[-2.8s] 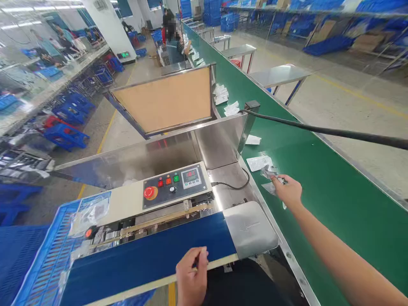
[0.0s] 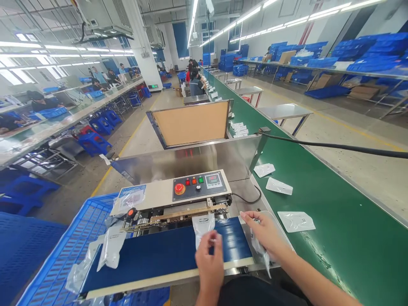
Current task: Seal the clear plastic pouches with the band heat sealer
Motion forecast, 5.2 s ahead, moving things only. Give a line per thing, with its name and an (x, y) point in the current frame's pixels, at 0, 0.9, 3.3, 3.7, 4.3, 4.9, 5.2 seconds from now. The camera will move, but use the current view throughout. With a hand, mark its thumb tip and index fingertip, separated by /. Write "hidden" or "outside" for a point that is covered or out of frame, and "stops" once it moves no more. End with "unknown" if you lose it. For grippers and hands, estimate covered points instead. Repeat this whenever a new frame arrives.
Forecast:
clear plastic pouch: (260, 251) (253, 236) (126, 235) hidden hidden hidden hidden
clear plastic pouch: hidden hidden hidden (288, 208) (263, 236) (233, 222) (214, 229)
clear plastic pouch: hidden hidden hidden (295, 220) (275, 248) (254, 240) (251, 243)
clear plastic pouch: hidden (315, 239) hidden (305, 229) (292, 235) (272, 245) (270, 250)
left hand: (219, 236)/(215, 231) (241, 226)/(244, 238) (195, 250)/(192, 250) (204, 242)/(201, 243) (256, 228)/(260, 226) (227, 213)/(228, 222) (210, 227)/(206, 222)
right hand: (240, 212)/(241, 219) (254, 225)/(254, 233) unknown

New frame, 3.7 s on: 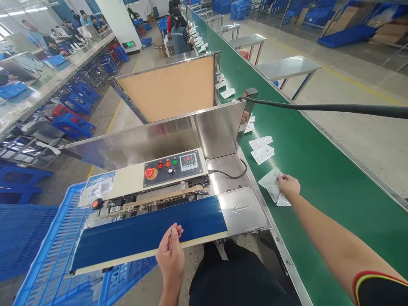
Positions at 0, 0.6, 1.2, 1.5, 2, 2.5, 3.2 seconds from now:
clear plastic pouch: (270, 181) (234, 220) (209, 203) (189, 212) stops
clear plastic pouch: (275, 191) (244, 230) (229, 218) (226, 222) (216, 214) (221, 205) (184, 213)
clear plastic pouch: (283, 200) (268, 210) (242, 227) (238, 234) (245, 245) (248, 241) (224, 241)
left hand: (175, 228)/(177, 225) (227, 213)/(234, 207) (203, 195)/(206, 203) (183, 211)/(182, 205) (206, 208)/(214, 205) (211, 199)/(213, 208) (182, 218)/(179, 212)
right hand: (277, 175)/(277, 178) (241, 211)/(239, 213) (213, 194)/(222, 198) (213, 198)/(215, 197) (219, 201)/(220, 197) (229, 199)/(237, 204) (209, 197)/(214, 200)

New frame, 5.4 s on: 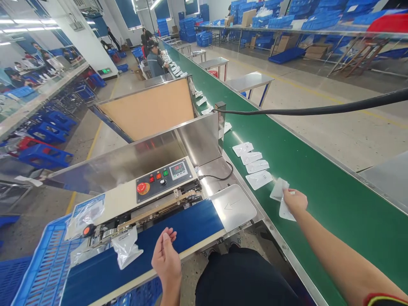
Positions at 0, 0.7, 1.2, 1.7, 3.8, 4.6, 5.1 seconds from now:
clear plastic pouch: (279, 190) (215, 207) (191, 213) (159, 231) hidden hidden hidden
clear plastic pouch: (287, 210) (237, 221) (217, 222) (201, 220) (104, 255) (104, 255) hidden
clear plastic pouch: (251, 157) (251, 157) (251, 157) (251, 157) hidden (225, 216) (207, 210)
clear plastic pouch: (257, 166) (257, 166) (257, 166) (257, 166) hidden (242, 232) (218, 227)
clear plastic pouch: (259, 179) (259, 179) (259, 179) (259, 179) hidden (260, 234) (241, 220)
left hand: (166, 233)/(168, 229) (209, 201)/(214, 208) (183, 211)/(185, 211) (201, 208)/(207, 207) (169, 225)/(170, 224) (215, 205)/(222, 211) (206, 200)/(209, 210)
right hand: (283, 185)/(287, 190) (222, 197)/(230, 198) (206, 198)/(210, 200) (210, 204)/(209, 202) unknown

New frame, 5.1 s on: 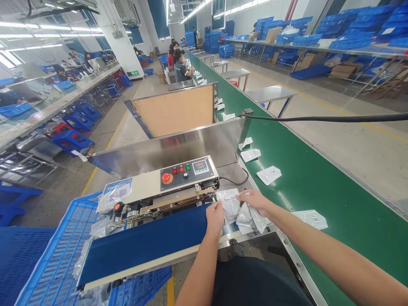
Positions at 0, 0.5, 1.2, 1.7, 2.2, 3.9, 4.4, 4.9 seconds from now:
clear plastic pouch: (228, 205) (203, 212) (157, 225) (157, 225) (157, 225) hidden hidden hidden
clear plastic pouch: (245, 218) (229, 219) (237, 211) (230, 204) (200, 211) hidden hidden hidden
clear plastic pouch: (260, 220) (242, 221) (251, 226) (255, 219) (244, 225) (185, 209) (158, 222) (158, 222)
clear plastic pouch: (310, 219) (310, 219) (310, 219) (310, 219) (310, 219) outside (336, 270) (299, 226)
clear plastic pouch: (269, 174) (269, 174) (269, 174) (269, 174) (269, 174) (269, 174) (287, 192) (302, 207)
clear plastic pouch: (251, 155) (251, 155) (251, 155) (251, 155) (251, 155) (251, 155) (251, 155) (300, 193)
left hand: (223, 198)/(225, 208) (195, 208)/(193, 208) (233, 208)/(235, 212) (223, 196)/(224, 209) (197, 212)/(192, 208) (180, 216)/(179, 212) (196, 207)/(195, 204) (184, 228)/(183, 226)
right hand: (234, 197)/(241, 199) (218, 200)/(224, 202) (237, 200)/(236, 197) (234, 196)/(241, 201) (227, 196)/(228, 200) outside unknown

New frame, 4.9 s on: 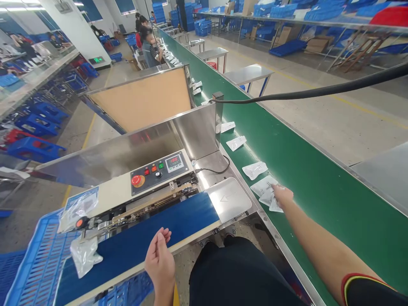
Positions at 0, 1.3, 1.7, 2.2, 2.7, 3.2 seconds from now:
clear plastic pouch: (276, 205) (207, 211) (215, 211) (224, 211) (204, 217) (198, 208)
clear plastic pouch: (268, 196) (199, 207) (193, 208) (203, 201) (177, 212) (144, 229)
clear plastic pouch: (263, 185) (156, 217) outside stops
left hand: (160, 233)/(162, 229) (174, 207)/(175, 205) (197, 199)/(202, 196) (202, 191)/(206, 197) (183, 210)/(181, 206) (199, 200)/(205, 197)
right hand: (273, 181)/(274, 184) (201, 188)/(208, 191) unknown

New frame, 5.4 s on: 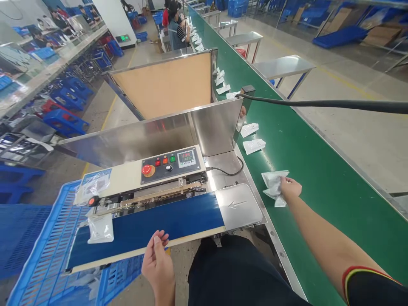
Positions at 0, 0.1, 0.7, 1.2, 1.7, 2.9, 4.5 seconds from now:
clear plastic pouch: hidden (282, 201) (233, 275) (219, 258) (204, 295) (201, 282) (173, 229)
clear plastic pouch: hidden (274, 188) (235, 225) (226, 222) (216, 223) (191, 206) (191, 206)
clear plastic pouch: hidden (273, 172) (223, 210) (204, 204) (173, 212) (173, 212) hidden
left hand: (158, 235)/(160, 232) (164, 232)/(165, 227) (220, 204)/(225, 213) (199, 195)/(201, 206) (218, 217)/(213, 203) (181, 207)/(178, 202) (180, 201)/(184, 202)

